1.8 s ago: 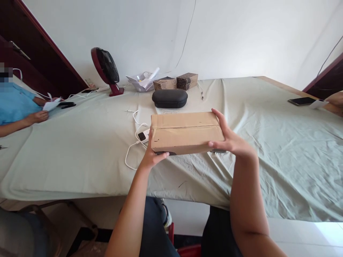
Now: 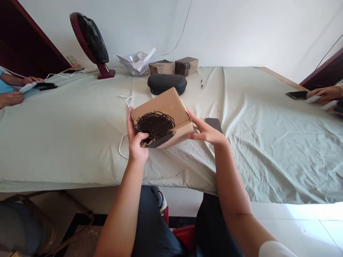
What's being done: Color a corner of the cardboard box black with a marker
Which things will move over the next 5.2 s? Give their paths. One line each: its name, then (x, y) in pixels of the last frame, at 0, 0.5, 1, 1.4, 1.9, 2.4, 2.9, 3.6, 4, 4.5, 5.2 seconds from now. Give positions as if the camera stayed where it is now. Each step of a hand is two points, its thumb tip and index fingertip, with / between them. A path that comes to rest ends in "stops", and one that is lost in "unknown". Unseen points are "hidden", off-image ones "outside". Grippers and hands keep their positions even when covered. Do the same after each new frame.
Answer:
cardboard box with black-colored corner: (162, 120) (162, 122) (175, 119) (177, 118) (177, 118) (172, 123) (164, 114) (169, 115) (171, 118) (174, 118) (175, 115)
black marker pen: hidden hidden (201, 114) (203, 111) (201, 128) (228, 126) (199, 144) (206, 141) (216, 131) (223, 119) (226, 130)
left hand: (147, 133)/(133, 108) (146, 131)/(132, 107) (167, 139)/(147, 109) (178, 139)/(152, 112) (179, 139)/(153, 111) (174, 138)/(148, 111) (178, 135)/(148, 112) (176, 137)/(156, 113) (175, 140)/(162, 116) (177, 144)/(163, 118) (179, 143)/(154, 114)
right hand: (188, 136)/(184, 106) (186, 131)/(187, 129) (200, 113)/(201, 117) (201, 113)/(200, 117) (201, 131)/(197, 125) (209, 113)/(204, 116) (179, 135)/(180, 136) (184, 127)/(188, 130) (191, 119)/(190, 122) (201, 111)/(203, 119) (206, 115)/(205, 122)

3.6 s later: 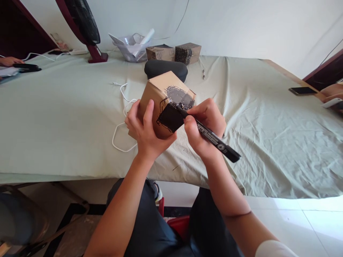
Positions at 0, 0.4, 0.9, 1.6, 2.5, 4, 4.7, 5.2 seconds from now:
cardboard box with black-colored corner: (167, 104) (170, 107) (173, 108) (174, 104) (164, 106) (158, 101) (158, 102) (168, 100)
black marker pen: (209, 134) (223, 123) (229, 110) (232, 123) (240, 114) (187, 123) (196, 120) (203, 123)
black marker cap: hidden hidden hidden (194, 122) (194, 122) hidden (188, 113) (196, 113)
left hand: (174, 129)/(152, 101) (173, 133)/(159, 104) (175, 137)/(160, 107) (178, 136)/(150, 101) (166, 124)/(138, 99) (150, 110)/(129, 98) (153, 111)/(132, 95) (159, 117)/(142, 97)
right hand: (185, 118)/(190, 121) (193, 108)/(192, 111) (205, 100)/(206, 110) (211, 104)/(209, 113) (243, 101)/(227, 92) (186, 123)/(185, 116) (191, 116)/(193, 111) (197, 118)/(203, 113)

